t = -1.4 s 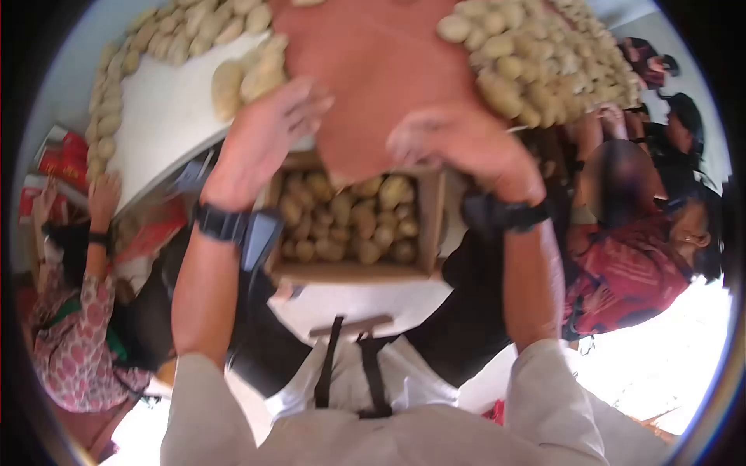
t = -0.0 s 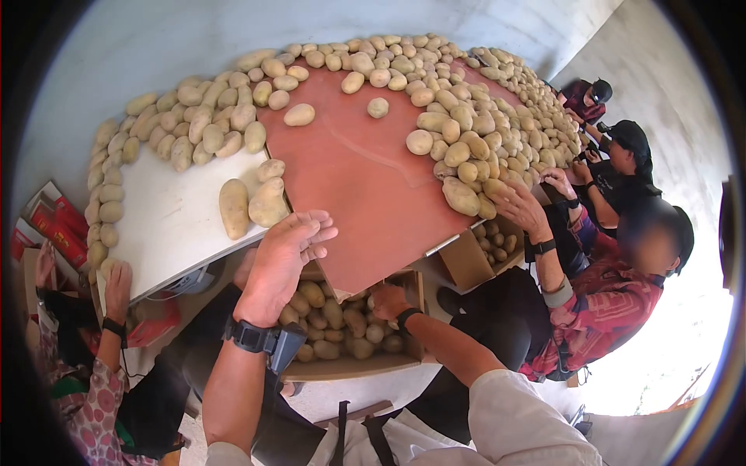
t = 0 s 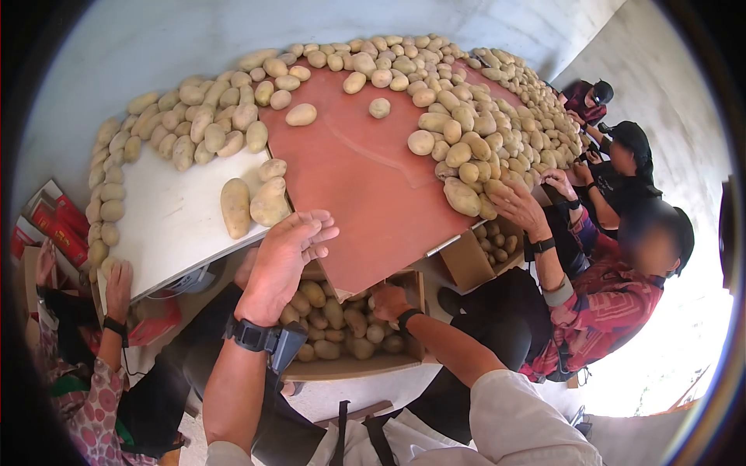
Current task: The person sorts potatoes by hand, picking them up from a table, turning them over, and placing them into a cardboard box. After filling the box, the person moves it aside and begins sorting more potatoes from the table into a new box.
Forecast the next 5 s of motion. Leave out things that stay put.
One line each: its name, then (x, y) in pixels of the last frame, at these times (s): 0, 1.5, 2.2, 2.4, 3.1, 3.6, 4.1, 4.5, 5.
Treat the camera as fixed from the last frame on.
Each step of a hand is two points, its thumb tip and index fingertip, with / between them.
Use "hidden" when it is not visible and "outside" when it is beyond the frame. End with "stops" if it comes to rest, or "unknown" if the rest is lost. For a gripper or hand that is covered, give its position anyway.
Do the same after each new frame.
large yellowish knobbly potato: (462, 196) (428, 205) stops
small round pale potato: hidden hidden hidden hidden (359, 351) (388, 215) (384, 211) stops
right hand: (376, 307)/(376, 294) (433, 229)/(439, 200) (392, 312)/(387, 312) (401, 317)/(395, 311) (363, 358)/(357, 341) (396, 253)/(394, 229) (398, 305)/(393, 301) (392, 321)/(390, 315) (374, 341)/(374, 328)

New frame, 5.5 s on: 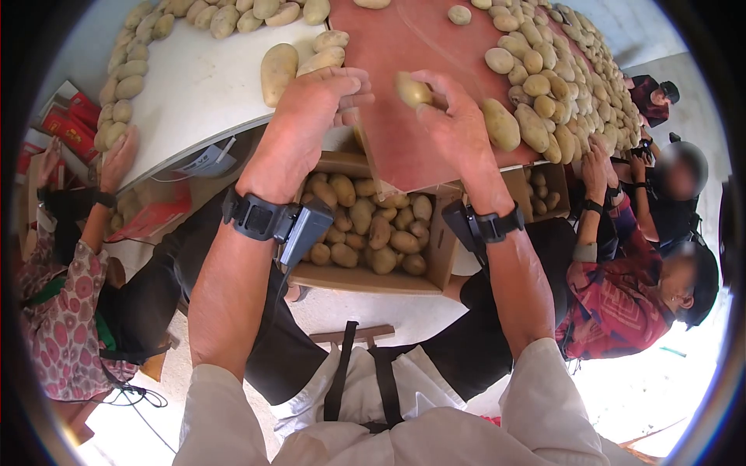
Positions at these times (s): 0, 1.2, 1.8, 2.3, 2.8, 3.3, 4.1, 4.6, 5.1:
slim yellow potato: (411, 90) hidden (382, 39) stops
thick tan potato: hidden hidden (384, 263) (396, 126) (367, 75) (362, 56) stops
left hand: (353, 80)/(366, 79) (363, 89)/(371, 94) (349, 77)/(364, 77) (338, 72)/(349, 75) (332, 78)/(344, 79) (329, 75)/(339, 76) (350, 115)/(362, 113) (357, 139)/(365, 129) (325, 119)/(340, 110)
right hand: (424, 111)/(416, 87) (414, 264)/(416, 262) (389, 269)/(406, 257) (408, 136)/(412, 130) (370, 100)/(387, 68) (376, 83)/(391, 53) (499, 126)/(492, 99) (556, 167)/(541, 148) (492, 215)/(484, 207)

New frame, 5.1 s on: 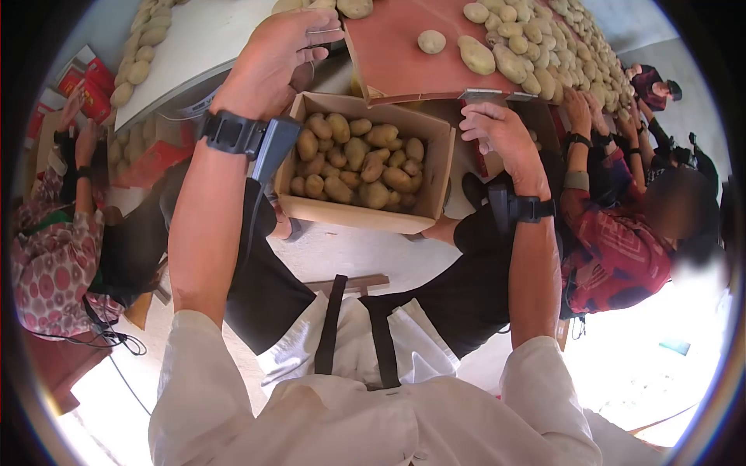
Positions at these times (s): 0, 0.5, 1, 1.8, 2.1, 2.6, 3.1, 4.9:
left hand: (317, 14)/(331, 18) (291, 5)/(300, 7) (319, 10)/(325, 20) (318, 126)/(315, 131) (311, 140)/(309, 126) (321, 141)/(321, 120) (351, 108)/(329, 76) (319, 176)/(317, 169)
right hand: (472, 115)/(465, 114) (457, 100)/(448, 97) outside (517, 4)/outside (539, 19)/(525, 10) (542, 35)/(521, 21) (544, 33)/(527, 18) unknown

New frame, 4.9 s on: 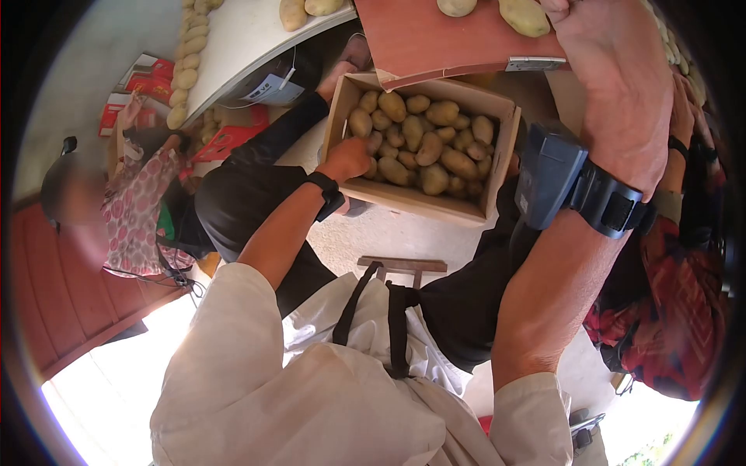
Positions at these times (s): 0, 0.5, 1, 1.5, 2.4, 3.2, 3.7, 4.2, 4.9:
curved oblong potato: hidden hidden hidden hidden (385, 33) outside stops
left hand: (366, 157)/(368, 150) (384, 162)/(385, 157) (392, 172)/(392, 167) (406, 177)/(406, 166) (367, 25)/(383, 27) (413, 28)/(405, 27) (408, 154)/(406, 151) (436, 158)/(416, 152) (416, 135)/(416, 146)

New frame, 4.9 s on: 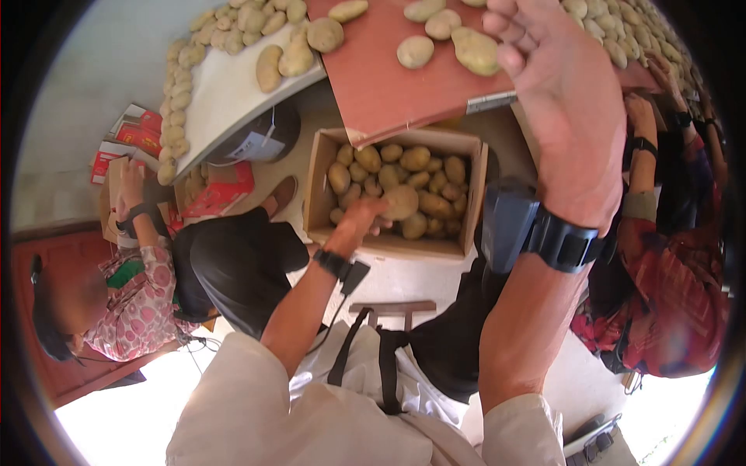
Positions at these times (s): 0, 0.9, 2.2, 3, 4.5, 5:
blemished pinkish potato: (399, 202) (357, 12) hidden hidden outside outside
large oblong tan potato: (434, 205) (434, 205) (434, 205) (437, 214) (402, 23) (402, 23)
left hand: (389, 202)/(392, 208) (340, 23)/(362, 32) (417, 211)/(413, 200) (433, 224)/(423, 205) (386, 58)/(377, 45) (348, 155)/(358, 147)
right hand: outside (575, 32)/(542, 2) (586, 19)/(573, 8) unknown

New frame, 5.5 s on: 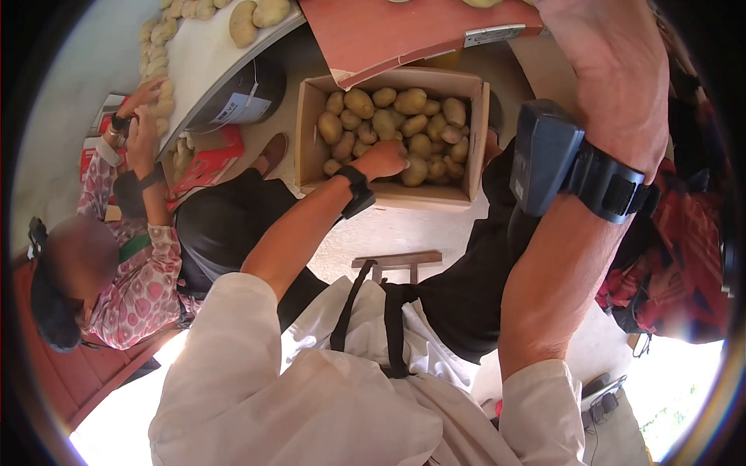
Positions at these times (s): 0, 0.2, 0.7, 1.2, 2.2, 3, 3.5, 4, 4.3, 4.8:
plump greenish-tan potato: (414, 170) (414, 170) (425, 176) (441, 184) outside outside hidden hidden hidden hidden
left hand: (407, 162)/(402, 154) (419, 164)/(409, 152) (431, 181)/(418, 168) (453, 190)/(440, 169) (361, 4)/outside outside outside (340, 148)/(341, 145) (339, 131)/(330, 132) (347, 133)/(323, 130)

